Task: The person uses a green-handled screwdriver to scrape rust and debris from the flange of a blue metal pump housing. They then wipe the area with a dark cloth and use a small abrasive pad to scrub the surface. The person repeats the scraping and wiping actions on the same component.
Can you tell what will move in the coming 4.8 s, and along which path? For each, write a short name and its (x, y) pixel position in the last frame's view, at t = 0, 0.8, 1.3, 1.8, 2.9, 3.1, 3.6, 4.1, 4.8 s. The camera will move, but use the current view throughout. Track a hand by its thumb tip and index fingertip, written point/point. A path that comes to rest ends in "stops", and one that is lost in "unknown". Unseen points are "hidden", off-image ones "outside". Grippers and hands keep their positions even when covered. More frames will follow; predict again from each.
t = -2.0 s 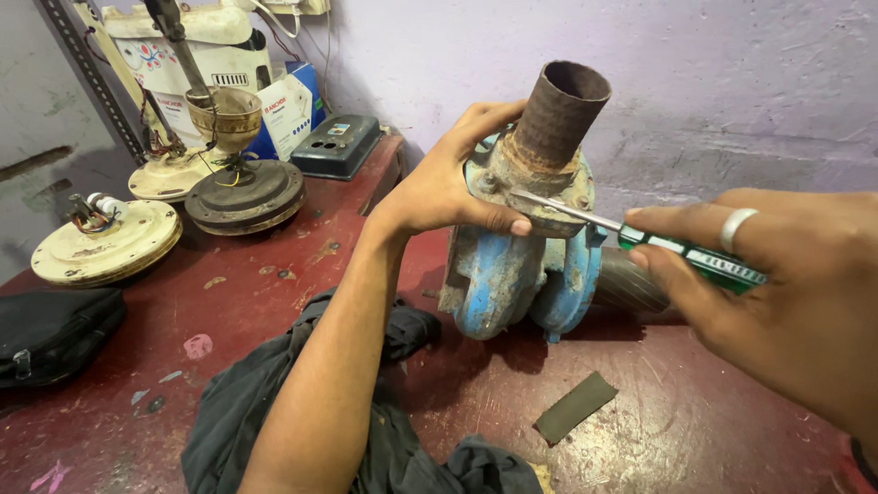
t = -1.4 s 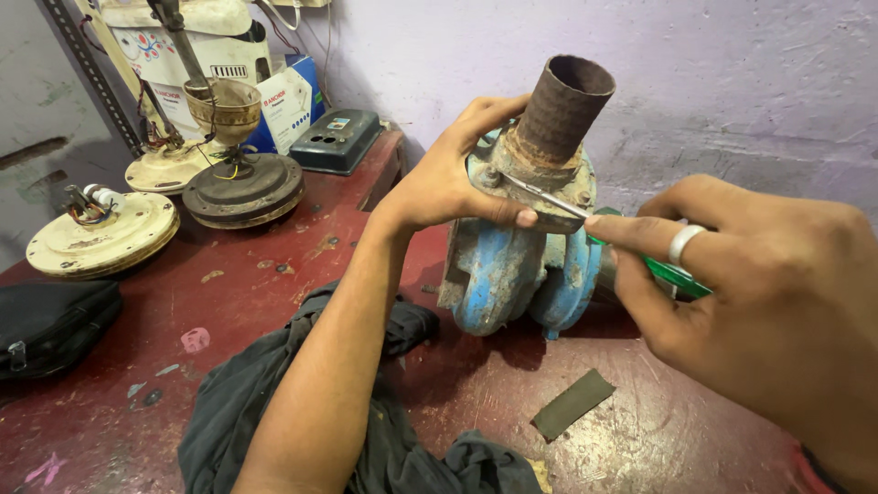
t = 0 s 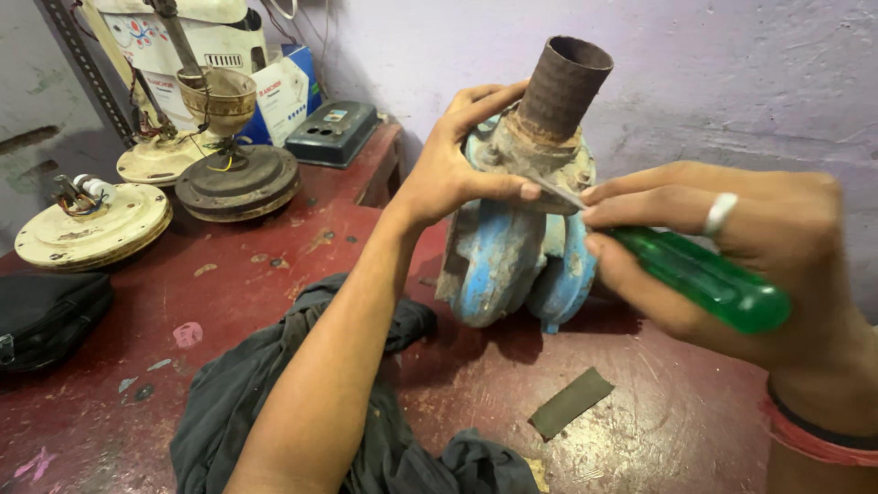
green-handled screwdriver: (645, 247) (627, 239) (638, 241) (752, 162) (728, 228) (738, 228) (740, 223) (726, 262) (739, 263)
blue metal pump housing with rusty pipe: (523, 214) (526, 211) (525, 211) (539, 214) stops
left hand: (529, 198)/(528, 86) (528, 192)/(529, 84) (530, 193)/(528, 86) (529, 223)/(545, 86) (514, 238)/(546, 105) (517, 234)/(541, 98) (519, 226)/(560, 38) (519, 221)/(553, 61) (526, 226)/(550, 70)
right hand: (605, 233)/(604, 209) (581, 219)/(584, 202) (596, 234)/(594, 203) (704, 180)/(685, 163) (674, 219)/(671, 216) (676, 224)/(676, 220) (683, 220)/(680, 221) (656, 239)/(663, 234) (656, 244)/(664, 233)

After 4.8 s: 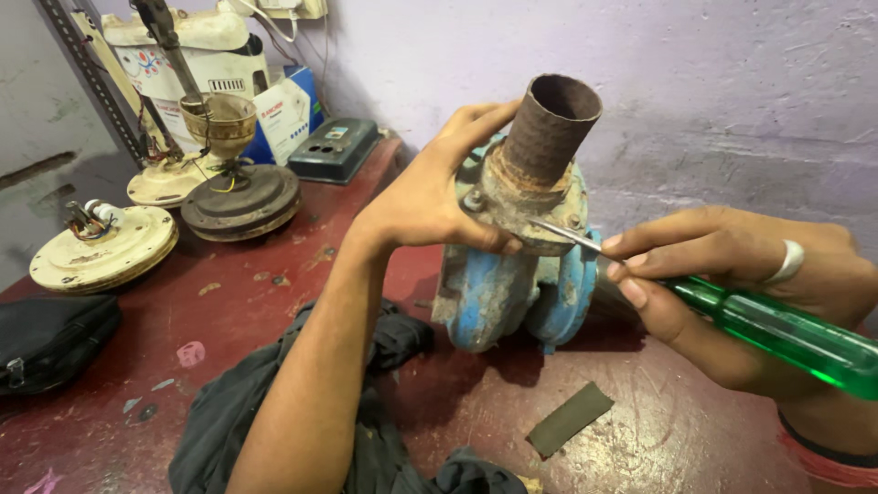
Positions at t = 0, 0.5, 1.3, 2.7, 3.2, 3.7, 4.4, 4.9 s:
green-handled screwdriver: (708, 298) (700, 296) (675, 266) (666, 282) (672, 281) (734, 254) (695, 265) (595, 281)
left hand: (508, 252)/(526, 101) (507, 260)/(519, 104) (504, 249)/(519, 114) (503, 248)/(518, 123) (503, 253)/(522, 126) (502, 246)/(520, 127) (497, 237)/(515, 121) (511, 242)/(510, 135)
right hand: (629, 277)/(635, 267) (615, 274)/(610, 267) (629, 253)/(618, 246) (606, 256)/(602, 247) (614, 261)/(607, 249) (680, 205)/(667, 214) (645, 225)/(645, 221) (574, 249)/(593, 257)

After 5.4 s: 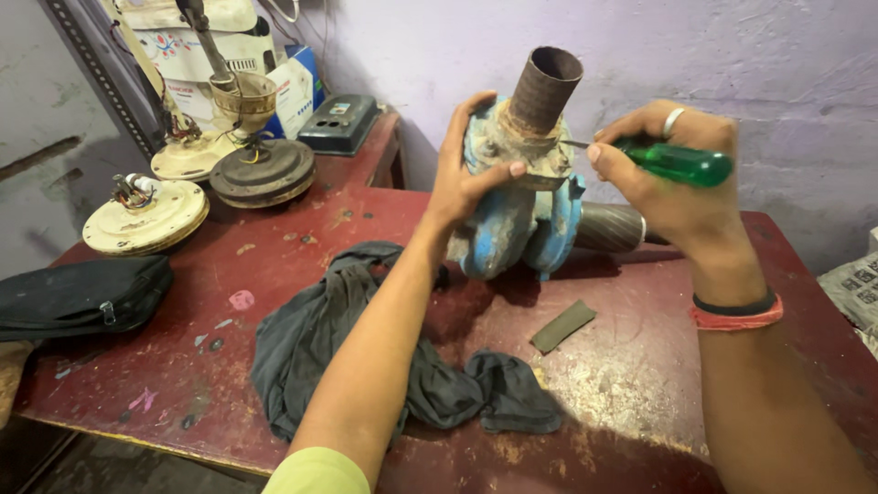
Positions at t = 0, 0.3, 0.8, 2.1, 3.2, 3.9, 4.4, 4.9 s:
green-handled screwdriver: (645, 156) (661, 151) (619, 163) (597, 188) (588, 194) (586, 200) (574, 211) (547, 221)
left hand: (520, 166)/(491, 92) (521, 166)/(481, 82) (516, 182)/(487, 88) (516, 184)/(513, 93) (515, 185)/(513, 93) (515, 184)/(512, 93) (513, 192)/(515, 100) (513, 193)/(514, 105)
right hand: (597, 144)/(603, 143) (600, 151)/(611, 136) (574, 167)/(569, 154) (555, 185)/(546, 173) (543, 182)/(536, 172) (541, 186)/(538, 179) (526, 188)/(524, 181) (510, 200)/(511, 187)

